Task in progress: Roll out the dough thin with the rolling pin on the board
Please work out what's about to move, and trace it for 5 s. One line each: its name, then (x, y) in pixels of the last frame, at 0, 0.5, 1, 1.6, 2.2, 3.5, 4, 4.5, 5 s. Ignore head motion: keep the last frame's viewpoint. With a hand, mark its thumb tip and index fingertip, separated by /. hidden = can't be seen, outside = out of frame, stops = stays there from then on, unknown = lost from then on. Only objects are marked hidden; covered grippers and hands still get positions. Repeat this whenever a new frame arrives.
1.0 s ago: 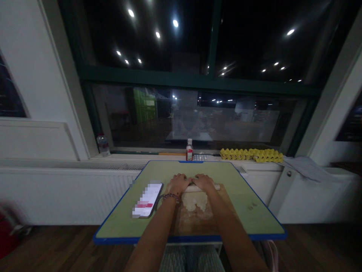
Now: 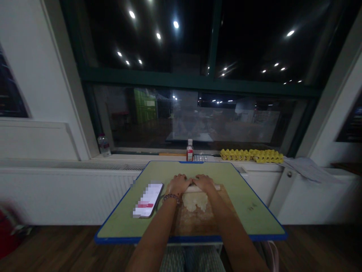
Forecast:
left hand: (191, 181)/(187, 181) (191, 182)/(188, 181) (191, 182)/(188, 181) (191, 180)/(188, 183) (191, 180)/(187, 183) (191, 180)/(187, 184) (192, 188)/(191, 187) unknown
right hand: (193, 182)/(196, 178) (193, 182)/(196, 179) (194, 183)/(197, 179) (192, 180)/(196, 178) (192, 181)/(196, 179) (193, 182)/(197, 180) (197, 191)/(197, 188) unknown

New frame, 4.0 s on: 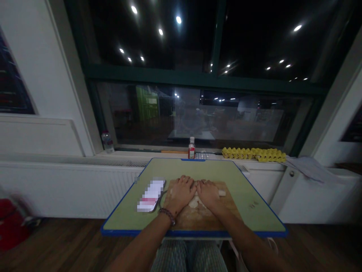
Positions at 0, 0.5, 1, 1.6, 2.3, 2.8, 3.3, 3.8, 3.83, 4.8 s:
wooden rolling pin: (197, 193) (196, 188) (196, 185) (197, 189) (199, 204) (197, 202) (199, 206) (197, 197) (197, 198) (198, 201)

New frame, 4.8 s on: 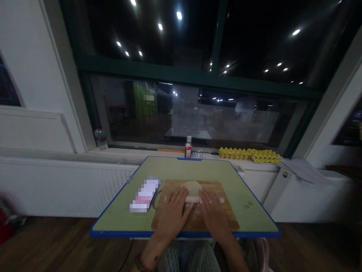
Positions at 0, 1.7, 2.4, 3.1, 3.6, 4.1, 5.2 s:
wooden rolling pin: (193, 199) (191, 183) stops
left hand: (191, 204)/(188, 190) (188, 178)/(187, 181) (187, 178)/(188, 179) (188, 180)/(187, 182) (190, 179)/(188, 178) (187, 179)/(187, 180) (188, 179)/(187, 181)
right hand: (202, 203)/(199, 191) (190, 179)/(193, 176) (196, 177)/(195, 179) (198, 177)/(198, 180) (197, 178)/(195, 176) (197, 176)/(196, 177) (197, 176)/(197, 178)

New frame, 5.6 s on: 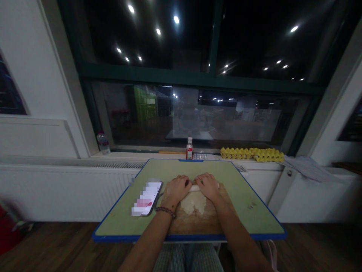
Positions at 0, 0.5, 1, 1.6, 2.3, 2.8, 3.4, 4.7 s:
wooden rolling pin: (195, 187) (195, 187) (195, 187) (195, 188) (195, 188) (195, 190) (195, 195) (196, 209)
pale dough sheet: (193, 200) (194, 200) (194, 200) (194, 201) (194, 201) (194, 202) (194, 204) (195, 211)
left hand: (190, 182)/(189, 184) (189, 182)/(188, 183) (190, 181)/(190, 183) (191, 181)/(190, 182) (191, 180)/(190, 183) (193, 184)/(193, 188) (188, 199)/(196, 193) (194, 224)/(194, 201)
right hand: (199, 179)/(198, 181) (199, 180)/(197, 182) (198, 180)/(197, 182) (198, 180)/(196, 182) (196, 179)/(196, 185) (197, 181)/(196, 185) (197, 200)/(193, 188) (198, 221)/(196, 200)

